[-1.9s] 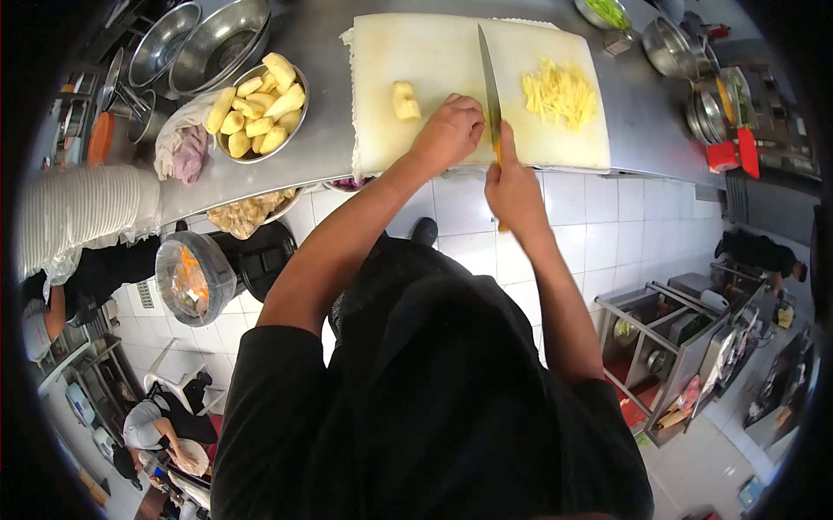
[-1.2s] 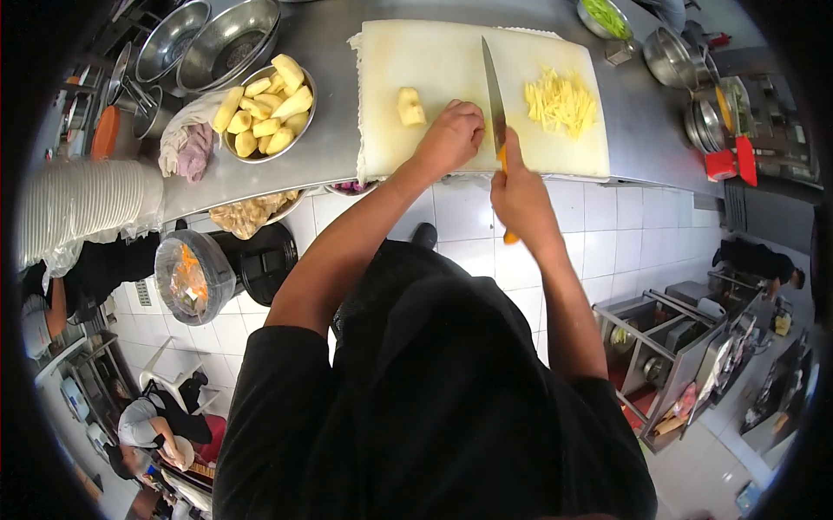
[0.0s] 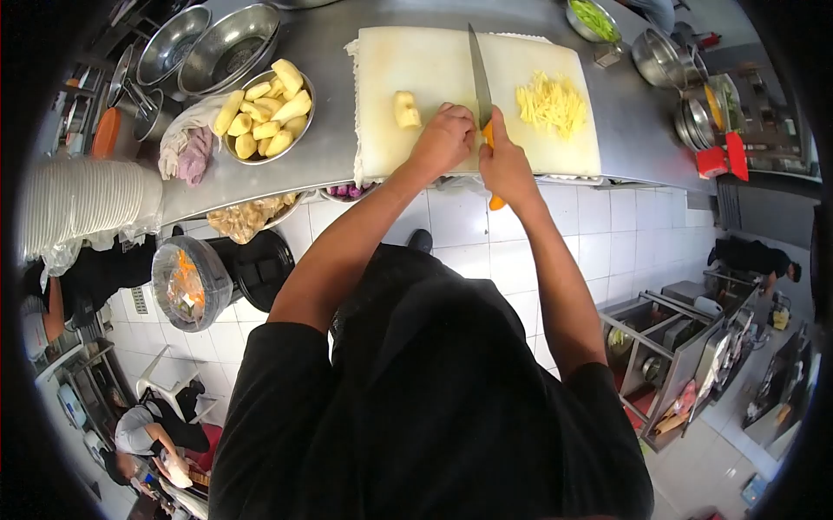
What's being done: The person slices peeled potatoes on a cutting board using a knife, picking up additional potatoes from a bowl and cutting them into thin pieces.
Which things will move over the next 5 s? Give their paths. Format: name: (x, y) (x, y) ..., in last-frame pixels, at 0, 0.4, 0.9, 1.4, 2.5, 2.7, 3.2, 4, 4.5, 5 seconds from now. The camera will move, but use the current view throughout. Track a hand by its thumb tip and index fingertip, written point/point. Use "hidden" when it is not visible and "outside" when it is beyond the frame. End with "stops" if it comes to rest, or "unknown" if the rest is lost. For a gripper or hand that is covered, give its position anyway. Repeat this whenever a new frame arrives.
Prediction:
chef's knife with orange handle: (485, 114) (484, 140) (485, 132) (482, 117) (494, 120) (482, 146) (545, 109) (542, 147) (463, 167) (464, 166)
left hand: (468, 134)/(470, 136) (468, 134)/(469, 137) (465, 130)/(469, 129) (469, 133)/(471, 133) (465, 139)/(471, 131) (454, 168)/(459, 157) (515, 144)/(509, 136) (538, 67)/(541, 59) (407, 128)/(406, 102) (404, 119)/(403, 105)
right hand: (487, 154)/(499, 114) (483, 185)/(498, 141) (488, 169)/(499, 125) (485, 154)/(496, 114) (495, 160)/(508, 120) (491, 191)/(504, 148) (553, 167)/(564, 155) (539, 189)/(548, 177) (474, 216)/(483, 183) (466, 201)/(477, 187)

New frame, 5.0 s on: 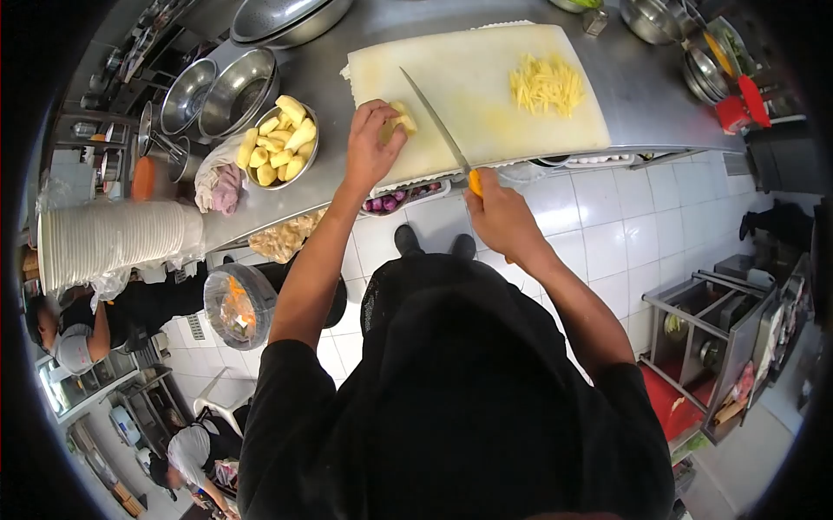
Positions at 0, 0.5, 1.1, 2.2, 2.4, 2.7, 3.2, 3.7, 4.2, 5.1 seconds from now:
chef's knife with orange handle: (461, 160) (439, 155) (427, 142) (449, 174) (448, 171) (433, 152) (426, 133) (441, 162) (424, 136) (447, 168)
right hand: (468, 193)/(480, 178) (448, 189)/(461, 176) (431, 172)/(444, 163) (458, 210)/(469, 193) (458, 208)/(470, 197) (438, 183)/(450, 171) (433, 161)/(446, 154) (448, 198)/(462, 185) (430, 166)/(441, 158) (457, 205)/(468, 191)

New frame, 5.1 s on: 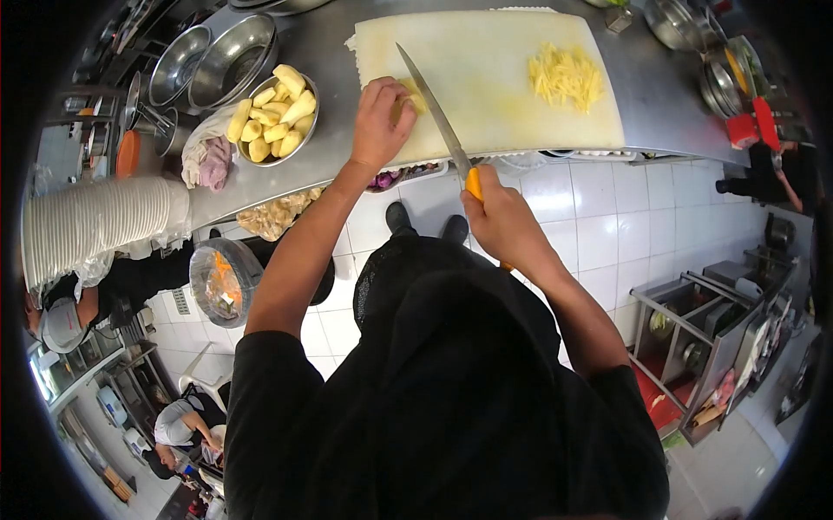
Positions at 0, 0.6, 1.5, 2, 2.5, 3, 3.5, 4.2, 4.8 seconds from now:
chef's knife with orange handle: (458, 155) (437, 125) (428, 103) (474, 160) (465, 171) (440, 128) (423, 103) (459, 154) (457, 154)
right hand: (467, 195)/(479, 181) (444, 160)/(456, 149) (431, 128)/(442, 122) (482, 204)/(496, 189) (477, 215)/(489, 201) (447, 163)/(460, 154) (429, 129)/(440, 124) (470, 196)/(481, 181) (468, 195)/(480, 180)

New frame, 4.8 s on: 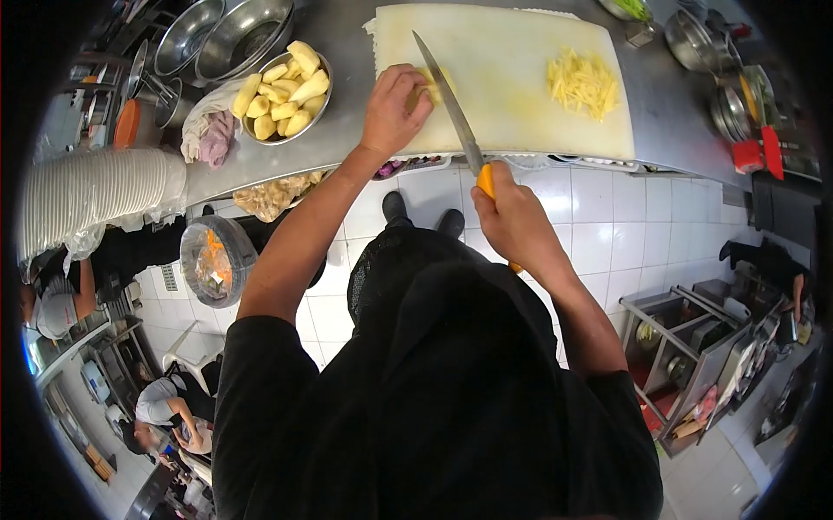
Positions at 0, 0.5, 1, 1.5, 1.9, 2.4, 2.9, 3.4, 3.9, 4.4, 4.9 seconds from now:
chef's knife with orange handle: (471, 149) (460, 127) (447, 103) (441, 95) (443, 97) (441, 102) (442, 98) (462, 112) (458, 118) (452, 111) (446, 102)
peeled yellow potato chunk: (428, 87) (429, 86) (427, 85) (429, 86) (431, 85) (445, 82) (426, 86) stops
left hand: (423, 91)/(420, 81) (424, 93)/(422, 82) (424, 95)/(422, 83) (423, 91)/(421, 80) (424, 93)/(425, 79) (445, 89)/(439, 83) (418, 94)/(414, 79) (426, 95)/(422, 82) stops
right hand: (478, 192)/(492, 179) (464, 163)/(477, 156) (452, 131)/(464, 126) (442, 120)/(454, 114) (443, 122)/(455, 116) (446, 127)/(451, 115) (443, 124)/(455, 117) (464, 141)/(480, 136) (462, 150)/(477, 146) (454, 141)/(469, 138) (447, 130)/(462, 127)

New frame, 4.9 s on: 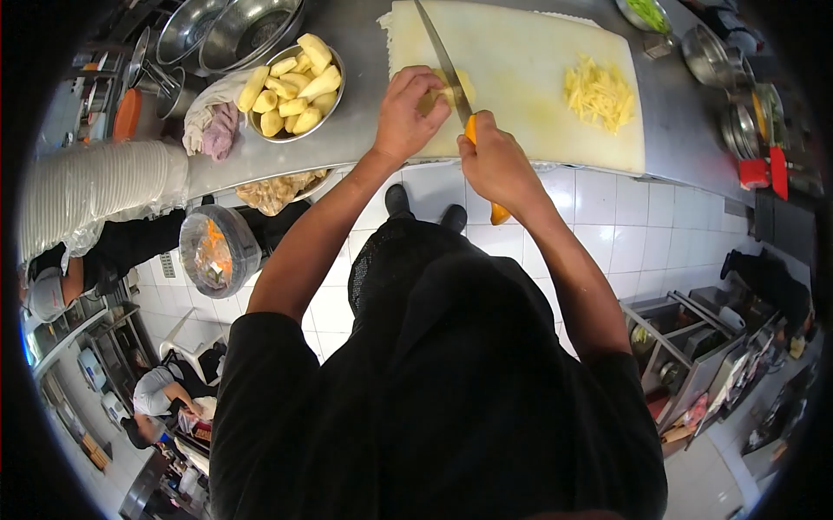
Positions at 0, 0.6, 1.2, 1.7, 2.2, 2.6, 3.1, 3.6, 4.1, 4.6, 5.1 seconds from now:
peeled yellow potato chunk: (442, 90) (446, 89) (462, 90) (451, 87) (446, 89) (445, 90) (442, 90) (441, 89) (443, 88) (450, 85) (457, 86)
left hand: (439, 98)/(438, 85) (440, 98)/(438, 86) (457, 92)/(461, 80) (444, 90)/(443, 72) (441, 96)/(438, 84) (440, 95)/(438, 84) (439, 95)/(438, 86) (438, 94)/(437, 84) (439, 99)/(438, 87) (444, 94)/(451, 83) (455, 91)/(462, 75)
right hand: (464, 137)/(479, 135) (456, 129)/(469, 122) (458, 133)/(463, 119) (455, 130)/(465, 120) (460, 130)/(476, 126) (467, 137)/(485, 135) (464, 134)/(479, 129) (457, 125)/(472, 123) (453, 124)/(467, 122) stops

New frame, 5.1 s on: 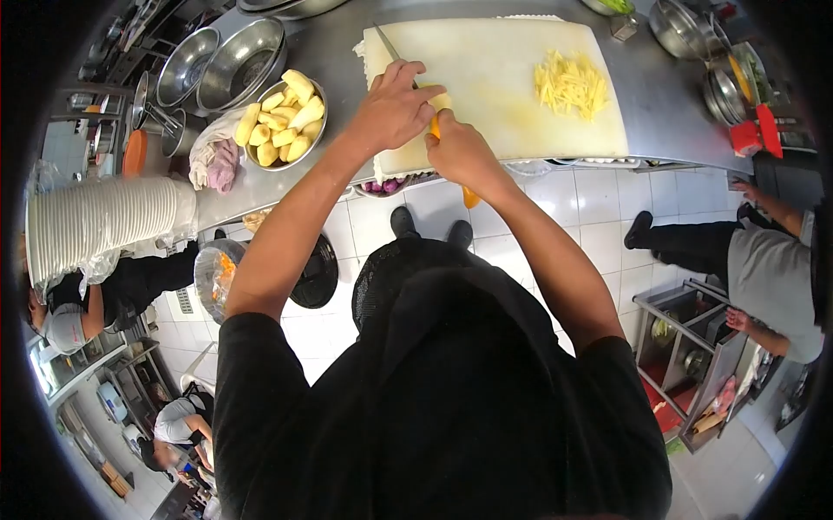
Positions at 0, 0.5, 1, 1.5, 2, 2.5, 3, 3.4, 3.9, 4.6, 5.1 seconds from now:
left hand: (427, 104)/(433, 88) (414, 113)/(411, 101) stops
right hand: (431, 137)/(442, 127) (429, 133)/(444, 128) (445, 144)/(464, 146) (442, 144)/(458, 142) (433, 138)/(450, 135) (427, 135)/(443, 134) (435, 133)/(454, 132) (442, 145)/(460, 145) (438, 143)/(455, 143) (428, 136)/(445, 134) (430, 135)/(447, 134)

